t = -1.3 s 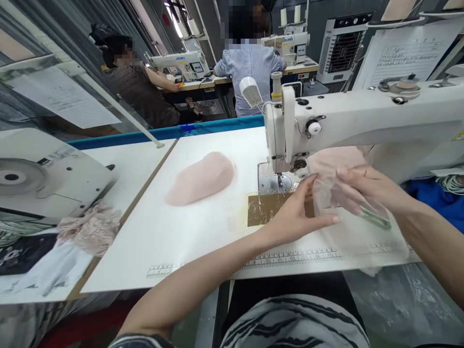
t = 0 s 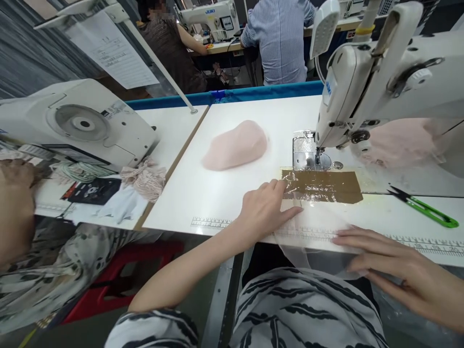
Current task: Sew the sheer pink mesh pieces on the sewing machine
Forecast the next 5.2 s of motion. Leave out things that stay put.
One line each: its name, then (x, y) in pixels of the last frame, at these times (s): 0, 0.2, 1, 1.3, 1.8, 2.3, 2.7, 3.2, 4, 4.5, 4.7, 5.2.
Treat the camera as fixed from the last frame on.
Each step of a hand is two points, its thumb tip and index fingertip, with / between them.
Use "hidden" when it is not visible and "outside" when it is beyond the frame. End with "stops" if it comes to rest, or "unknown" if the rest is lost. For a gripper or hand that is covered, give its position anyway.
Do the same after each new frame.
sheer pink mesh piece: (319, 237) (323, 234) (318, 200) (318, 198) (317, 198) (317, 198) (316, 199) (315, 197) (311, 199) (315, 199) stops
left hand: (298, 206)/(284, 195) (303, 202)/(293, 204) (317, 177)/(310, 176) (317, 175)/(315, 176) (315, 176)/(317, 175) (315, 176)/(315, 179) (316, 176)/(313, 179) (313, 175)/(311, 180) (314, 175)/(311, 180) (316, 177)/(316, 177) stops
right hand: (366, 274)/(345, 273) (386, 276)/(358, 258) (323, 175)/(325, 181) (328, 177)/(324, 172) (327, 178)/(323, 176) (326, 180)/(321, 176) (326, 180)/(321, 177) (325, 180)/(319, 181) (323, 183)/(317, 178) (327, 182)/(322, 177) stops

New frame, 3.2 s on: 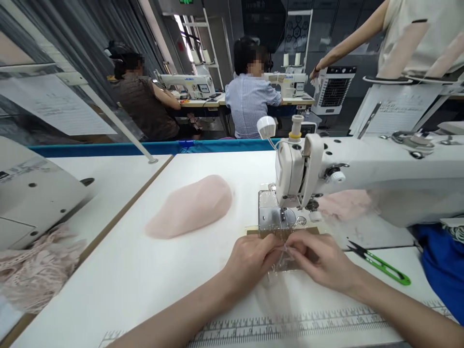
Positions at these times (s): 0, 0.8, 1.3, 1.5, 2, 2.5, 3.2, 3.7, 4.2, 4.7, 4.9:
sheer pink mesh piece: (285, 276) (280, 279) (285, 279) (284, 278) (285, 279) (284, 280) (284, 284) (287, 290) (288, 276) (290, 271) (291, 265)
left hand: (280, 245)/(279, 249) (281, 246)/(279, 250) (283, 248)/(284, 247) (284, 249)/(283, 248) (284, 249)/(283, 248) (285, 250)/(283, 249) (287, 256)/(282, 254) (291, 261)/(286, 260) (282, 249)/(279, 240) (285, 259)/(285, 251) (289, 262)/(287, 246)
right hand: (293, 251)/(287, 252) (291, 253)/(284, 249) (295, 253)/(289, 248) (294, 252)/(289, 244) (295, 251)/(290, 246) (293, 254)/(288, 251) (297, 254)/(286, 256) (307, 274)/(289, 277) (289, 243)/(287, 247) (289, 235)/(287, 239) (294, 235)/(284, 231)

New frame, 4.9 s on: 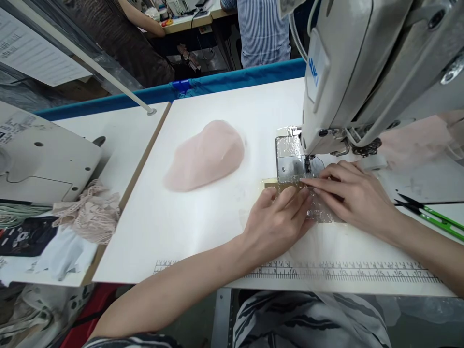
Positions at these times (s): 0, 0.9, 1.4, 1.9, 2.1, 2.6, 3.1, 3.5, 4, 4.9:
sheer pink mesh piece: (316, 218) (317, 205) (317, 203) (318, 201) (318, 201) (323, 201) (326, 201) (329, 181) (322, 201) (318, 194)
left hand: (314, 216)/(312, 199) (316, 199)/(313, 181) (315, 197)/(314, 179) (314, 198)/(312, 178) (314, 196)/(311, 177) (319, 224)/(309, 204) (317, 212)/(304, 207) (299, 184)/(300, 197) (313, 207)/(303, 214) (305, 208)/(315, 194)
right hand: (321, 187)/(307, 183) (330, 185)/(319, 172) (329, 184)/(319, 172) (329, 184)/(318, 171) (330, 182)/(319, 169) (337, 218)/(328, 214) (337, 218)/(336, 202) (348, 182)/(325, 179) (333, 202)/(324, 208) (337, 195)/(319, 202)

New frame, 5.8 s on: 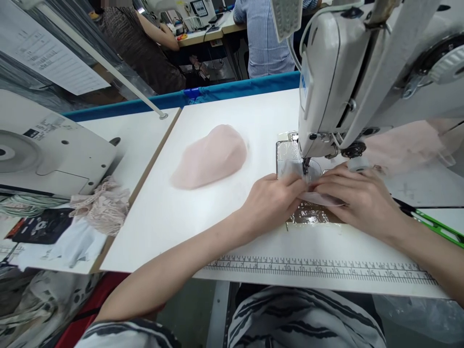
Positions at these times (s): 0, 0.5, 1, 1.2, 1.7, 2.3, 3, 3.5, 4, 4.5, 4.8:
sheer pink mesh piece: (312, 189) (317, 177) (317, 177) (318, 178) (312, 193) (308, 190) (307, 178) (306, 177) (305, 176) stops
left hand: (293, 191)/(298, 193) (305, 181)/(305, 191) (297, 178)/(305, 186) (307, 182)/(307, 192) (307, 203)/(302, 204) (300, 210)/(310, 197) (298, 188)/(308, 179) (297, 190)/(305, 184) (298, 186)/(305, 181) (297, 182)/(305, 177) (298, 181)/(304, 176)
right hand: (321, 192)/(315, 193) (327, 177)/(321, 174) (327, 176)/(320, 175) (326, 175)/(320, 175) (323, 197)/(318, 202) (329, 202)/(313, 205) (325, 183)/(311, 183) (322, 188)/(310, 185) (323, 186)/(311, 184) (320, 184)/(309, 181) (319, 182)/(308, 178)

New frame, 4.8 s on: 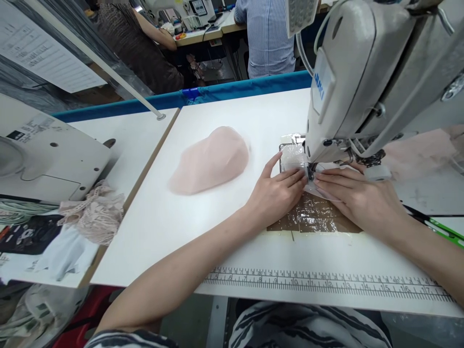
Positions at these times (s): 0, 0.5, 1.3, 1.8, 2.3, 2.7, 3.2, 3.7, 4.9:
sheer pink mesh piece: (310, 178) (309, 176) (313, 187) (316, 195) (316, 195) (316, 195) (316, 196) (317, 197) (316, 200)
left hand: (304, 187)/(310, 181) (309, 195)/(306, 175) (311, 201)/(308, 192) (315, 203)/(313, 187) (317, 208)/(314, 186) (318, 208)/(315, 186) (318, 208)/(314, 184) (307, 210)/(313, 194) (303, 211)/(313, 195)
right hand: (325, 187)/(314, 183) (332, 188)/(315, 183) (323, 208)/(320, 203) (329, 196)/(321, 190) (323, 194)/(320, 177) (324, 194)/(320, 177) (325, 193)/(321, 176) (323, 228)/(318, 199) (336, 209)/(319, 216)

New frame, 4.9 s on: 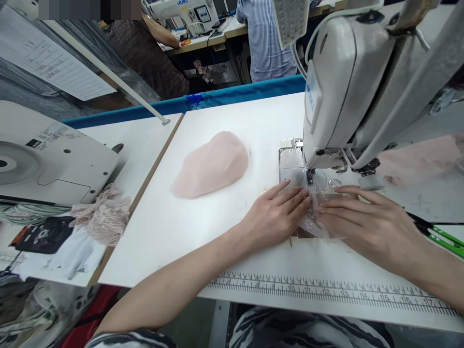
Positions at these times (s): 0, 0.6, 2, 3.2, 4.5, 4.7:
sheer pink mesh piece: (315, 206) (315, 201) (306, 178) (299, 164) (309, 231) (304, 233)
left hand: (302, 217)/(312, 201) (303, 214)/(313, 200) (308, 216)/(310, 199) (303, 194)/(296, 173) (308, 201)/(307, 202) (309, 199)/(307, 201)
right hand: (335, 216)/(317, 222) (337, 207)/(320, 211) (332, 205)/(317, 199) (343, 192)/(323, 186) (319, 214)/(307, 195) (317, 215)/(310, 215)

